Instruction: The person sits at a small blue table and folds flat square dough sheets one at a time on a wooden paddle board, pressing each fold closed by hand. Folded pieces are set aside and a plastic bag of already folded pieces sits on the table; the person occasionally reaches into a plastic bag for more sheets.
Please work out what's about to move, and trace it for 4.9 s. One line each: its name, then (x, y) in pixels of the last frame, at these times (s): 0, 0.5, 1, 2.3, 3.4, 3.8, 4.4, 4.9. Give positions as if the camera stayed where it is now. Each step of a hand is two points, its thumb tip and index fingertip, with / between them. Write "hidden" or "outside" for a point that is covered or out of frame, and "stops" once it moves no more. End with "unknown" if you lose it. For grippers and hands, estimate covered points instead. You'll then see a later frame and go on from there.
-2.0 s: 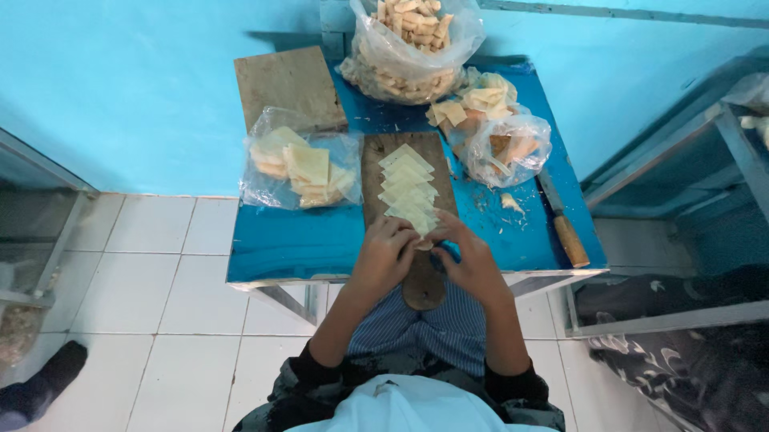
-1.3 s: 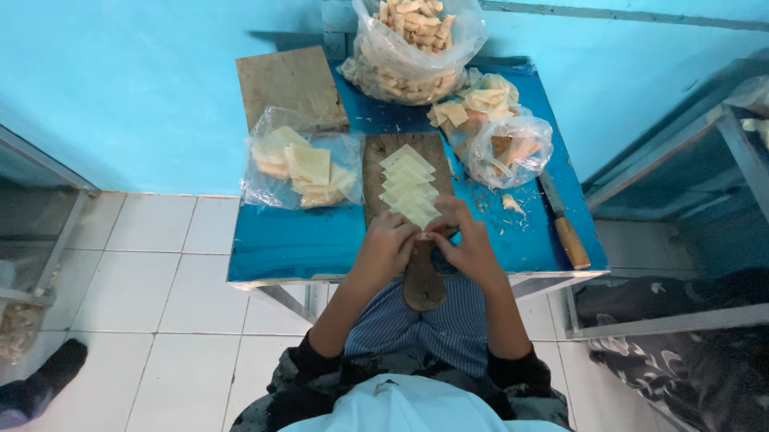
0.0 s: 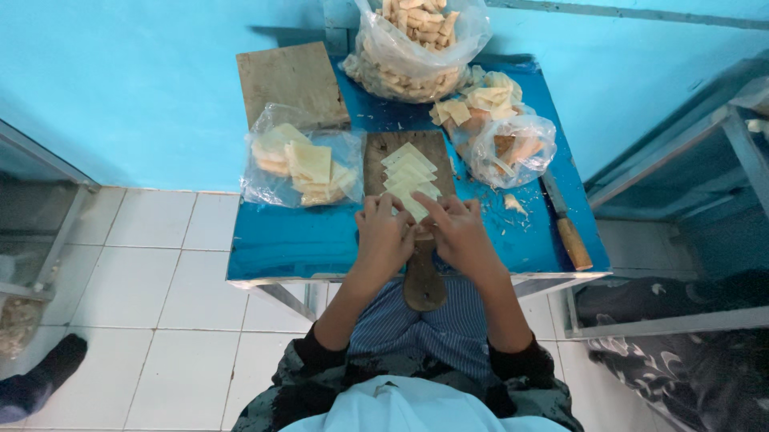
square dough sheet: (422, 226) (410, 221) (430, 231) (523, 268) hidden hidden hidden hidden
small pale plastic spoon: (514, 154) (514, 154) (514, 154) (514, 154) (503, 174) (497, 193) (522, 183) (431, 241)
left hand: (413, 234)/(411, 228) (407, 230)/(405, 223) (418, 239)/(417, 232) (416, 255)/(393, 217) (387, 248)/(375, 219) (383, 249)/(372, 220) (392, 268)/(372, 245) (395, 256)/(390, 252)
right hand: (434, 230)/(417, 195) (419, 232)/(409, 198) (437, 237)/(431, 206) (526, 269)/(579, 277) (502, 178)/(513, 161) (507, 190)/(529, 168) (554, 187)/(581, 175) (471, 243)/(489, 229)

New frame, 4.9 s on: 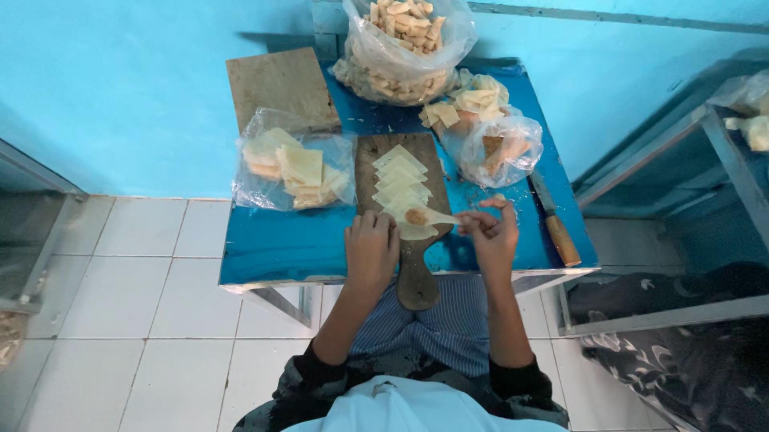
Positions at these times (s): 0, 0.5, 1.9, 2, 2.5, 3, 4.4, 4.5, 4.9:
square dough sheet: (416, 228) (416, 214) (430, 206) (433, 203) (441, 208) (435, 215) (443, 211) (441, 210) (437, 208)
small pale plastic spoon: (429, 217) (423, 215) (509, 152) stops
left hand: (397, 229)/(392, 226) (398, 210)/(393, 209) (421, 210)/(421, 205) (424, 208)/(424, 203) (433, 213)/(432, 208) (428, 220)/(426, 216) (437, 221)/(437, 218) (437, 220)/(436, 216) (431, 214)/(431, 213)
right hand: (467, 216)/(483, 203) (458, 225)/(469, 220) (452, 201)/(470, 170) (444, 210)/(460, 180) (450, 212)/(466, 177) (443, 219)/(459, 182) (448, 220)/(455, 196) (447, 218)/(452, 192) (442, 216)/(442, 182)

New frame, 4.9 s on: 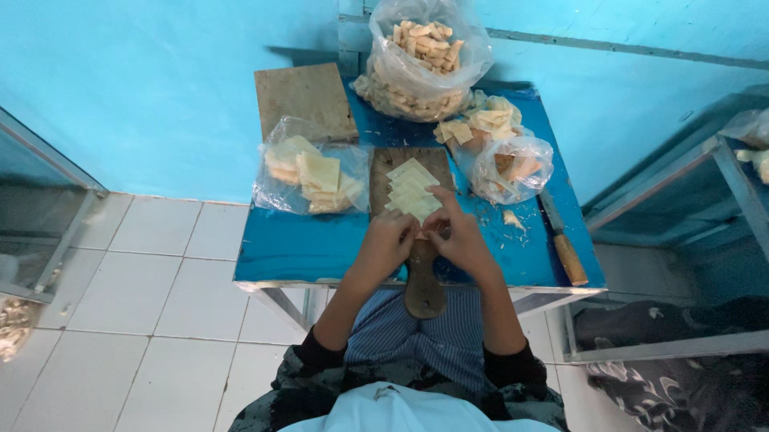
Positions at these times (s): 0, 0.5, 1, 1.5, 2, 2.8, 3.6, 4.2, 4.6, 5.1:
square dough sheet: (422, 223) (426, 220) (424, 224) (422, 225) (423, 222) (425, 198) hidden hidden hidden hidden
left hand: (414, 231)/(414, 229) (421, 234)/(420, 231) (414, 231)/(414, 228) (409, 232)/(411, 226) (414, 223)/(413, 220) (425, 214)/(416, 182) (416, 205)/(404, 178) (411, 209)/(399, 185) stops
right hand: (428, 235)/(430, 190) (437, 234)/(430, 197) (433, 231)/(428, 196) (429, 226)/(423, 192) (428, 221)/(425, 191) (436, 206)/(456, 171) (519, 88)/(550, 43) (504, 169)/(514, 157) (532, 156)/(543, 142) (524, 152)/(532, 134)

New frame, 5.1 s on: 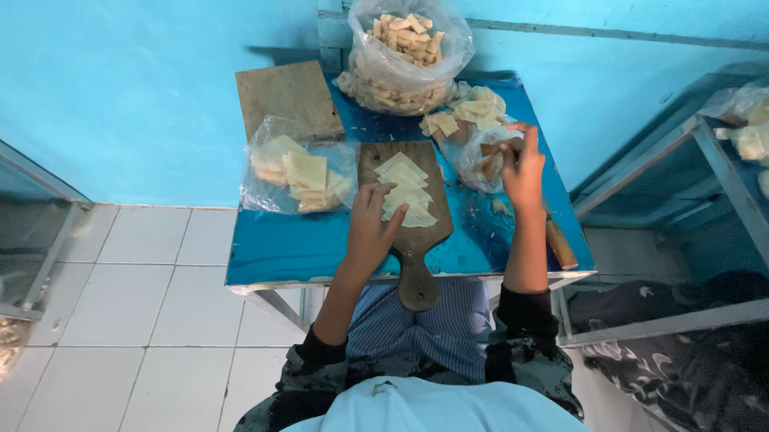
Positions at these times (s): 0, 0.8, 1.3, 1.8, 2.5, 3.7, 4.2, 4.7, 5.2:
small pale plastic spoon: (495, 157) (510, 157) (429, 201) (422, 208) (501, 161) stops
left hand: (406, 207)/(395, 185) (396, 220)/(379, 205) (400, 215)/(391, 210) (397, 211)/(389, 197) (405, 215)/(404, 197) (412, 221)/(410, 216) (405, 226)/(404, 217) (398, 209)/(400, 208) (398, 212)/(400, 209)
right hand: (506, 145)/(513, 127) (553, 147)/(571, 130) (467, 189)/(477, 176) (457, 211)/(468, 199) (536, 172)/(550, 161) (419, 225)/(429, 197) (420, 216)/(427, 190) (416, 210)/(416, 182) (416, 213)/(414, 189)

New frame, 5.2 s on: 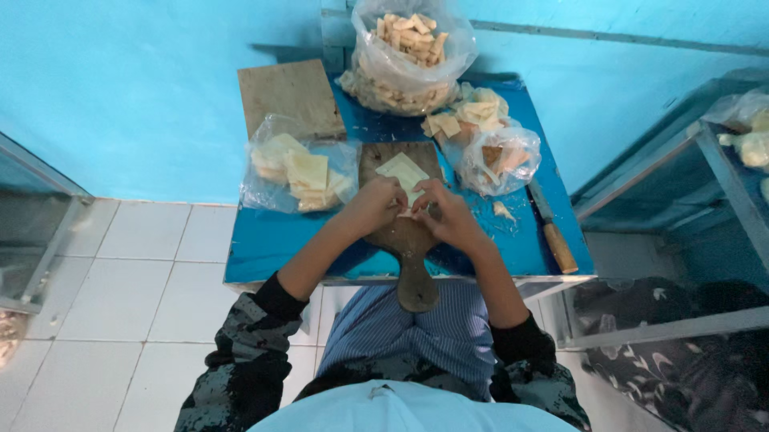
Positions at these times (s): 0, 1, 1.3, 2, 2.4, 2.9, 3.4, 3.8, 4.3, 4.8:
square dough sheet: (408, 205) (411, 202) (413, 205) (417, 205) (416, 207) (413, 204) (409, 193) (418, 183) (532, 69) hidden
left hand: (399, 212)/(401, 209) (401, 206)/(403, 203) (406, 209)/(405, 204) (407, 207)/(410, 205) (406, 212)/(404, 207) (405, 207)/(404, 202) (405, 176)/(405, 169) (422, 185)/(412, 155) (415, 172)/(407, 151) (417, 173)/(409, 154)
right hand: (418, 214)/(417, 190) (419, 206)/(422, 180) (423, 207)/(422, 183) (425, 210)/(425, 188) (424, 210)/(421, 189) (419, 205)/(418, 183) (416, 199)/(417, 175) (431, 186)/(454, 151) (527, 79)/(596, 64) (505, 169)/(523, 150)

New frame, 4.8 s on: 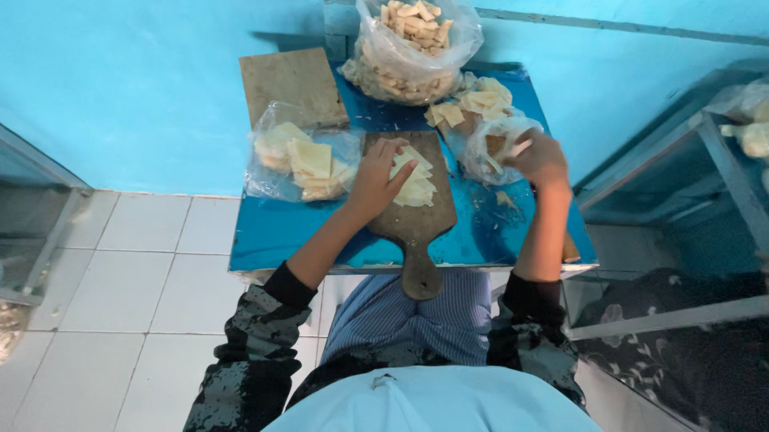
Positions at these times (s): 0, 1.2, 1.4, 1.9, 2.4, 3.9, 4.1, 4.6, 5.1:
small pale plastic spoon: (502, 154) (502, 142) (502, 144) (510, 150) (432, 174) (494, 163) stops
left hand: (414, 163)/(406, 144) (416, 167)/(410, 148) (413, 170)/(405, 152) (396, 193)/(382, 172) (398, 188)/(390, 170) (401, 194)/(398, 180) (402, 194)/(398, 184) (405, 195)/(401, 186) (405, 193)/(407, 191)
right hand: (501, 159)/(519, 139) (524, 137)/(542, 119) (516, 138)/(535, 119) (554, 141)/(578, 122) (465, 154)/(478, 134) (532, 146)/(552, 129) (444, 191)/(450, 169) (429, 195)/(429, 170) (416, 202)/(418, 170)

